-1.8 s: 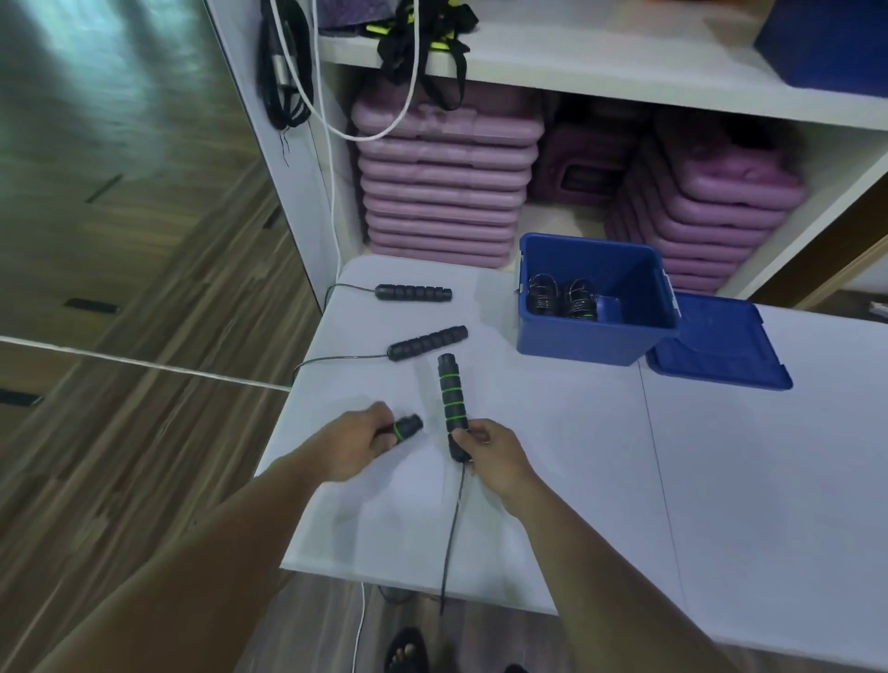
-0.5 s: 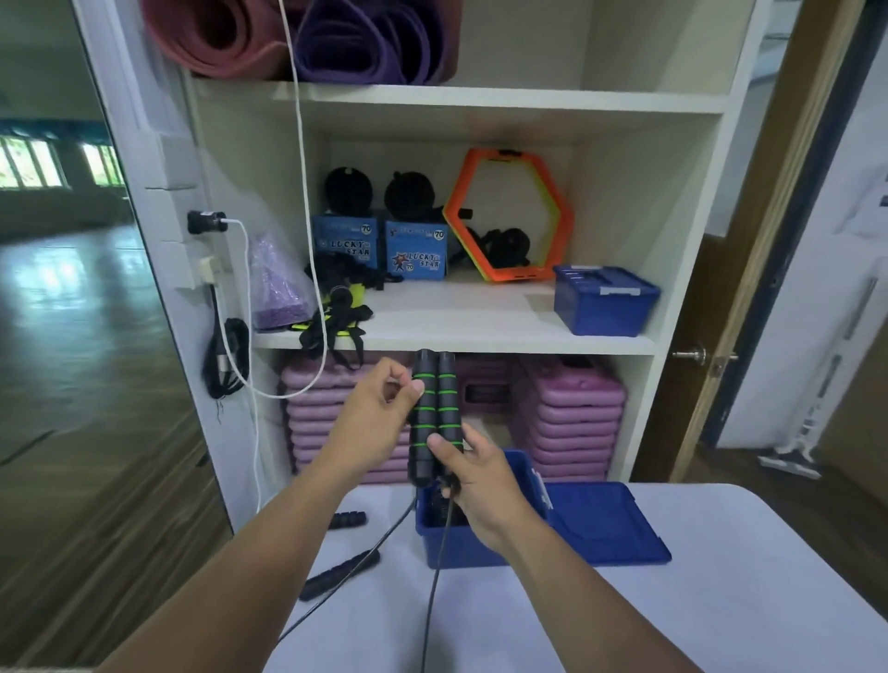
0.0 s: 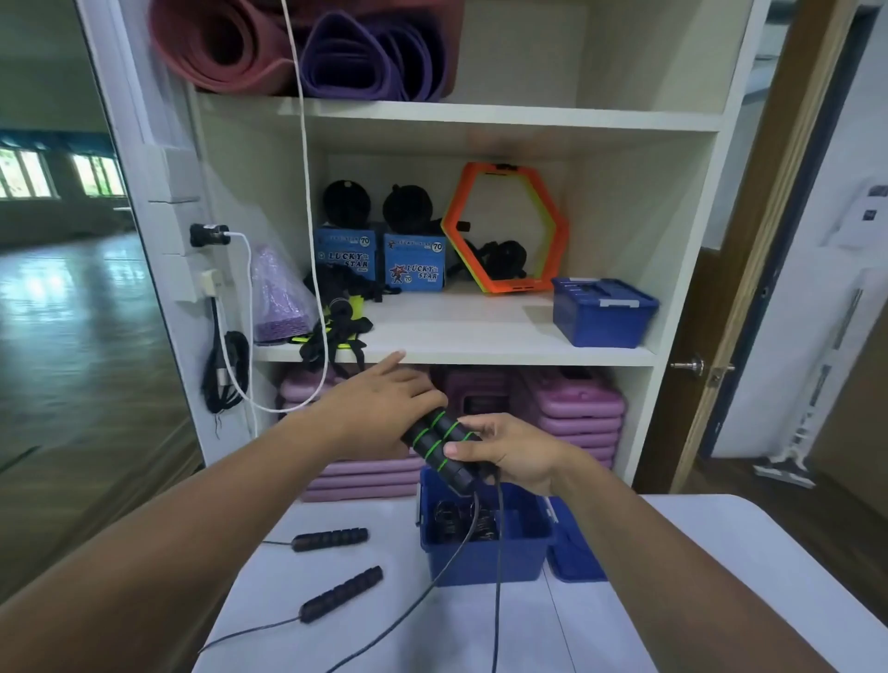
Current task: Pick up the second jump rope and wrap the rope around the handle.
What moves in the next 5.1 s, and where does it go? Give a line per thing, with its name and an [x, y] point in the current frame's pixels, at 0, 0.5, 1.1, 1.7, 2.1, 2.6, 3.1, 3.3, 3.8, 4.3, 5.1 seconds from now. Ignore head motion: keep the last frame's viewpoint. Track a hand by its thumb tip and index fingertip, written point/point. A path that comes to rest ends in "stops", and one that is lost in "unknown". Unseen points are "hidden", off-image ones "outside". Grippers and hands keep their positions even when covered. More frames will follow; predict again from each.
black jump rope with green-striped handles: [440, 447] [375, 349] [349, 323] [412, 365] [466, 421] [491, 366] [431, 342] [481, 387] [519, 395] [434, 337] [507, 388]
left hand: [417, 439]/[447, 397] [385, 386]/[375, 383] [376, 318]/[392, 320] [430, 384]/[391, 367] [460, 435]/[453, 400] [490, 416]/[484, 359] [433, 378]/[405, 336] [461, 417]/[465, 359] [501, 436]/[505, 365] [430, 367]/[420, 325] [485, 425]/[478, 364]
right hand: [440, 451]/[432, 445] [465, 389]/[464, 412] [451, 423]/[455, 452] [514, 410]/[533, 425] [533, 358]/[541, 369] [528, 402]/[513, 418] [496, 403]/[499, 419] [515, 350]/[506, 359] [531, 399]/[530, 411] [496, 418]/[487, 425] [512, 411]/[511, 428]

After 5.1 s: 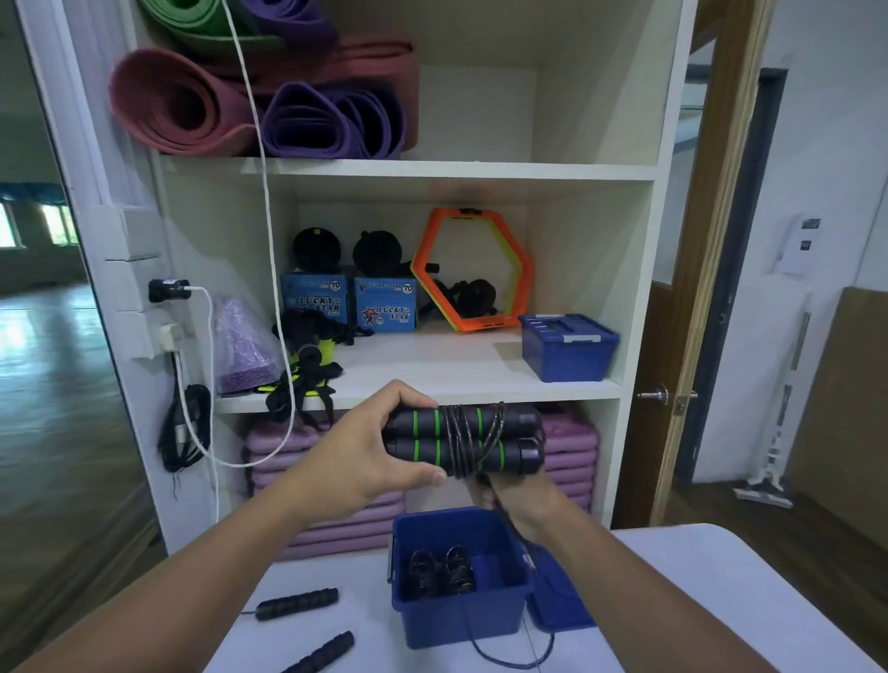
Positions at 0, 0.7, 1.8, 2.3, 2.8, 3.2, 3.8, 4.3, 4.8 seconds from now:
black jump rope with green-striped handles: [461, 438] [423, 427] [383, 390] [461, 492] [434, 425] [393, 438] [441, 474] [400, 472] [388, 469]
left hand: [437, 481]/[428, 417] [410, 456]/[407, 406] [392, 412]/[356, 375] [433, 507]/[435, 457] [414, 435]/[402, 401] [393, 446]/[375, 419] [422, 483]/[415, 426] [417, 420]/[416, 432] [413, 473]/[400, 421]
right hand: [471, 460]/[467, 480] [457, 427]/[455, 440] [424, 488]/[432, 502] [451, 426]/[448, 431] [446, 476]/[436, 490] [438, 496]/[452, 512] [439, 431]/[445, 440] [424, 434]/[437, 456] [418, 445]/[438, 452]

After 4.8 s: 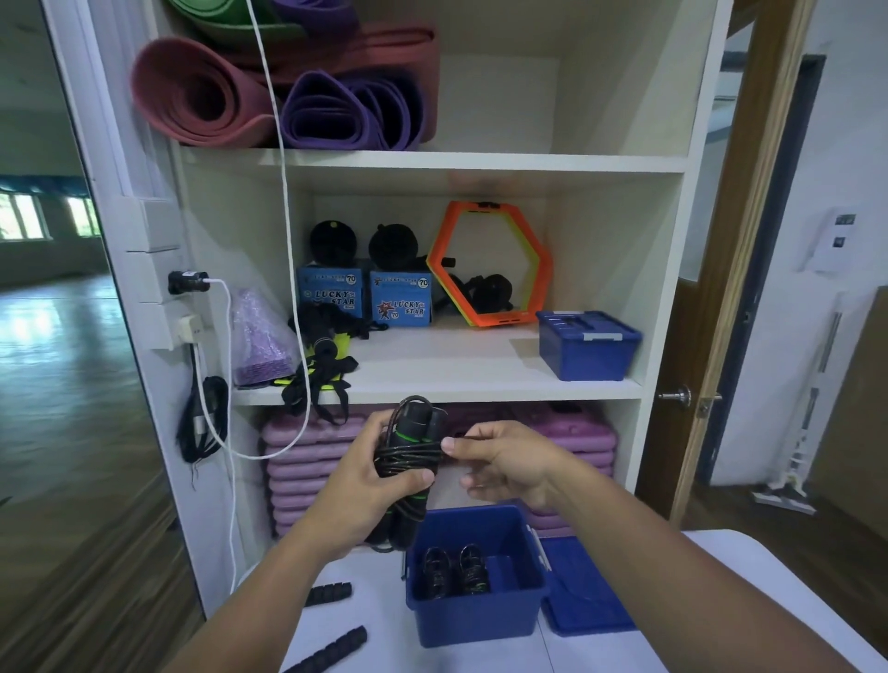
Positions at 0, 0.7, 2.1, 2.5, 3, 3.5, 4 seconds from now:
black jump rope with green-striped handles: [408, 469] [415, 473] [403, 482] [412, 481] [424, 480] [430, 473] [419, 459]
left hand: [434, 474]/[420, 420] [437, 488]/[434, 425] [429, 482]/[420, 404] [436, 459]/[427, 413] [421, 409]/[428, 416] [428, 389]/[438, 404] [411, 383]/[419, 395]
right hand: [438, 446]/[459, 453] [459, 407]/[451, 416] [446, 439]/[420, 413] [453, 429]/[425, 401] [460, 422]/[430, 395] [473, 435]/[437, 415] [448, 398]/[463, 374]

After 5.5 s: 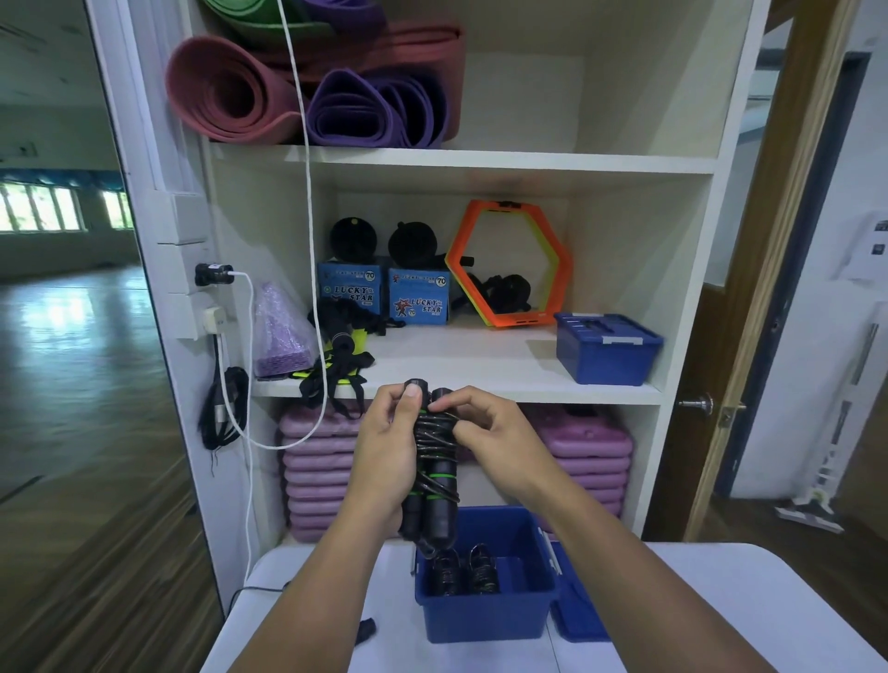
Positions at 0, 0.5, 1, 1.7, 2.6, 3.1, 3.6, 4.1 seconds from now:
black jump rope with green-striped handles: [433, 466] [429, 453] [408, 451] [410, 472] [514, 530] [509, 560] [509, 562] [510, 554]
left hand: [415, 385]/[428, 399] [416, 373]/[426, 385] [397, 393]/[399, 400] [396, 424]/[410, 431] [432, 541]/[426, 529] [421, 560]/[424, 524] [422, 565]/[420, 535] [421, 568]/[411, 534]
right hand: [455, 431]/[426, 411] [454, 424]/[448, 396] [425, 426]/[420, 421] [404, 481]/[422, 461] [515, 524]/[524, 523] [516, 551]/[524, 553] [526, 569]/[528, 549] [521, 574]/[520, 565]

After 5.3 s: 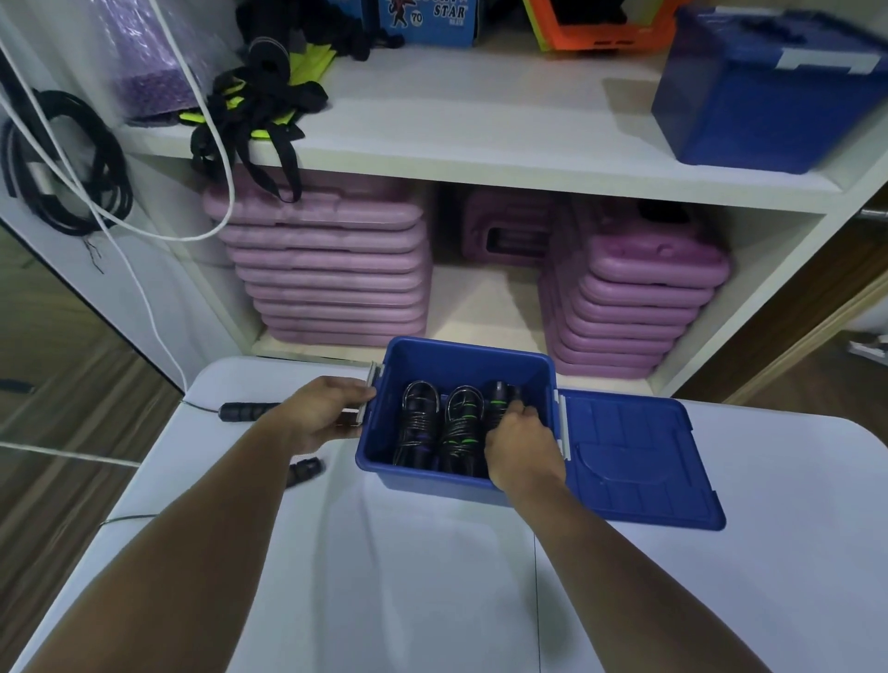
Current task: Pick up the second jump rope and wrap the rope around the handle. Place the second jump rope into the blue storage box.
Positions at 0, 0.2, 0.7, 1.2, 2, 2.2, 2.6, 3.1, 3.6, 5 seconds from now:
black jump rope with green-striped handles: [499, 409] [497, 410] [494, 408] [494, 411] [496, 430] stops
jump rope with plain black ribbed handles: [254, 416] [254, 416] [254, 416] [254, 416] [254, 416] [254, 416] [254, 416] [254, 416] [254, 416] [268, 454]
left hand: [373, 395]/[384, 400] [367, 393]/[385, 401] [362, 399]/[370, 407] [359, 415]/[379, 416] [349, 416]/[354, 407] [345, 420]/[345, 412] [351, 425]/[348, 415] [358, 419]/[352, 415] [353, 415]/[357, 407] [229, 431]/[249, 406]
right hand: [504, 429]/[514, 409] [495, 422]/[509, 401] [491, 418]/[500, 394] [494, 428]/[509, 406] [393, 444]/[395, 451] [345, 476]/[364, 464] [344, 482]/[359, 464] [336, 482]/[356, 463] [345, 472]/[362, 454] [313, 489]/[314, 442]

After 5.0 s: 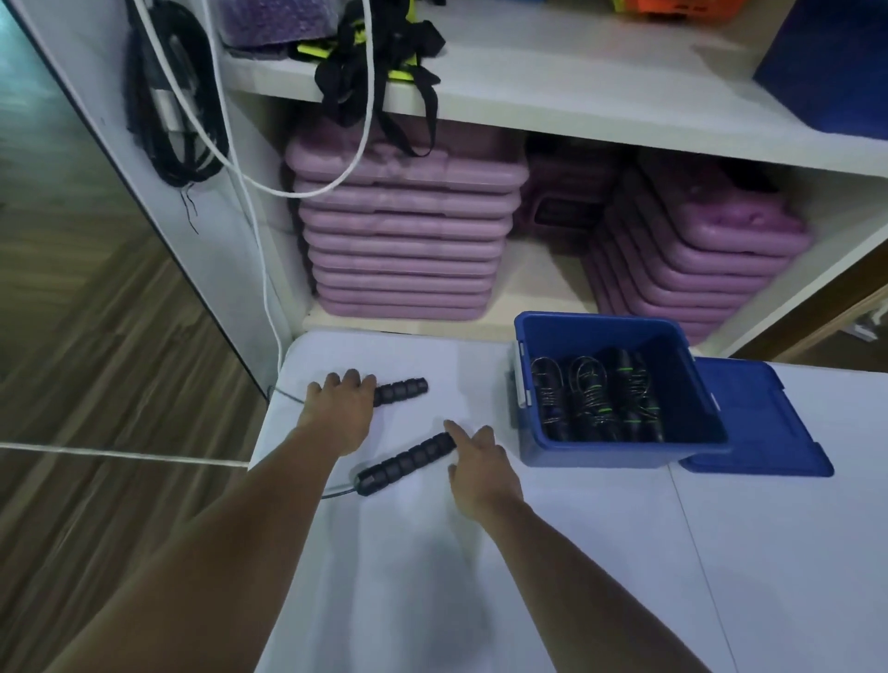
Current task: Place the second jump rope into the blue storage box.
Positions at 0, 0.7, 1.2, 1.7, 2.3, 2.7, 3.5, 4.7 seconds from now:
jump rope with plain black ribbed handles: [398, 430] [404, 386] [508, 301] outside outside outside outside outside
left hand: [353, 408]/[364, 381] [373, 386]/[386, 391] [468, 315]/[507, 309] outside outside unknown
right hand: [460, 462]/[449, 415] [427, 394]/[436, 380] [570, 253]/[560, 237] outside outside outside unknown

